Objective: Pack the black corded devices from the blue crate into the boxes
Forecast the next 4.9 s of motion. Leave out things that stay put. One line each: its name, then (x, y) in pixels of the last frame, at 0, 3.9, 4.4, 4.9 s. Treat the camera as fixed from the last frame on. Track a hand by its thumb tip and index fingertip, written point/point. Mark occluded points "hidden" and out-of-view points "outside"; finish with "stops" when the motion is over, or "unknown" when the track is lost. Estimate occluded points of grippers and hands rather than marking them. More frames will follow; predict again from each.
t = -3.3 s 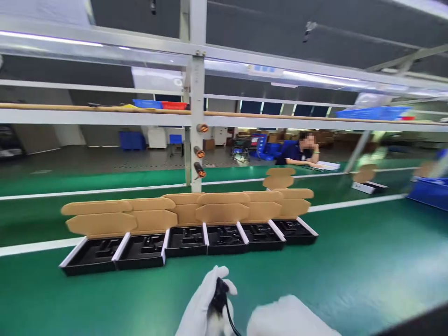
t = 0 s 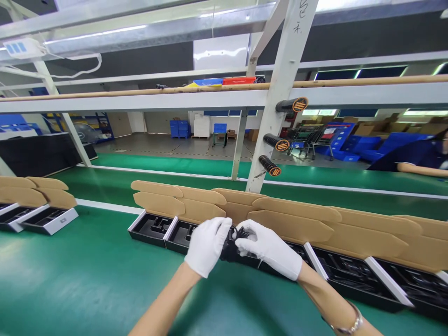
black corded device: (233, 243) (305, 256) stops
black corded device: hidden outside (213, 277) (209, 288)
left hand: (228, 226)/(231, 227) outside (212, 258)/(215, 255) (203, 258)/(215, 278)

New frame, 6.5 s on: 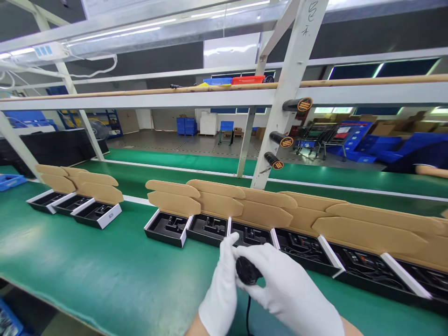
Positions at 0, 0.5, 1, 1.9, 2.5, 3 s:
black corded device: (247, 269) (269, 264) (269, 228) (250, 226) (260, 239) (255, 239)
left hand: (222, 244)/(231, 235) (248, 302)/(263, 310) (213, 292)/(214, 287) (241, 221)/(239, 209) (270, 246)/(266, 241) (256, 254)/(251, 251)
right hand: (246, 273)/(235, 255) (267, 267)/(260, 246) (269, 232)/(266, 221) (245, 233)/(244, 229) (266, 242)/(261, 236) (274, 245)/(267, 245)

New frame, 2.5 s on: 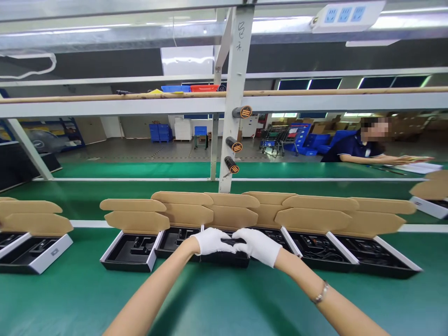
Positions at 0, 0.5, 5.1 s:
black corded device: (230, 243) (228, 243) (278, 246)
left hand: (237, 249)/(235, 244) (228, 259)/(224, 256) unknown
right hand: (235, 245)/(231, 239) (243, 246)/(237, 247) unknown

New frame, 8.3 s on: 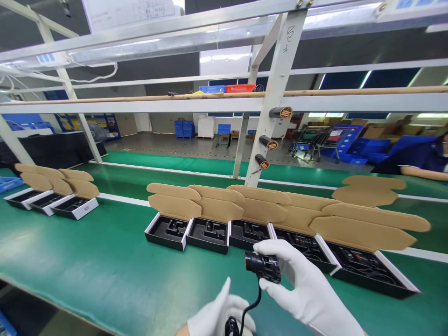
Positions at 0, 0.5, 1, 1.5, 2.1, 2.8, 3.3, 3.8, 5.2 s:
black corded device: (263, 265) (271, 226) (254, 225) (260, 230) (257, 232) (314, 249) stops
open box with black tray: (301, 245) (301, 245) (301, 245) (301, 245) (301, 245) (310, 242) (277, 207) (365, 198) (365, 198)
right hand: (263, 271)/(254, 248) (274, 227)/(270, 219) (252, 234)/(248, 227) (262, 228)/(257, 216) (260, 241)/(263, 241) (281, 242)/(282, 241) (267, 212)/(269, 208) (287, 248)/(283, 237) unknown

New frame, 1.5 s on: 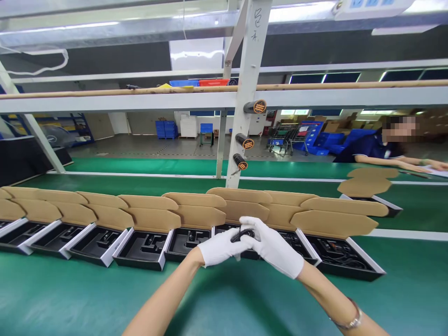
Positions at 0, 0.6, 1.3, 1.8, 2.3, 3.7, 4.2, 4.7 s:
black corded device: (242, 238) (240, 236) (295, 248) stops
open box with black tray: (293, 245) (293, 245) (291, 243) (258, 207) (341, 196) stops
open box with black tray: (97, 243) (97, 243) (97, 243) (97, 243) (99, 242) hidden (147, 247) (147, 247)
left hand: (245, 238)/(246, 240) (242, 250)/(234, 245) (235, 253)/(226, 246) (206, 267)/(206, 249) (128, 242)/(129, 228) unknown
right hand: (243, 234)/(238, 221) (244, 244)/(247, 244) (264, 243)/(265, 241) (249, 211)/(251, 207) (270, 248)/(266, 237) unknown

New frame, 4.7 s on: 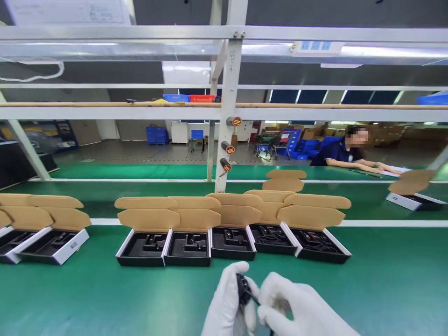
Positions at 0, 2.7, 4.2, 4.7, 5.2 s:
black corded device: (271, 237) (271, 237) (271, 237) (265, 228) hidden
black corded device: (242, 288) (237, 232) (236, 237) stops
open box with black tray: (271, 237) (271, 237) (271, 237) (267, 227) (240, 193)
right hand: (258, 298)/(265, 310) (238, 235)/(239, 235) (238, 247)/(240, 247) (267, 234)/(267, 233) (257, 221)/(257, 225)

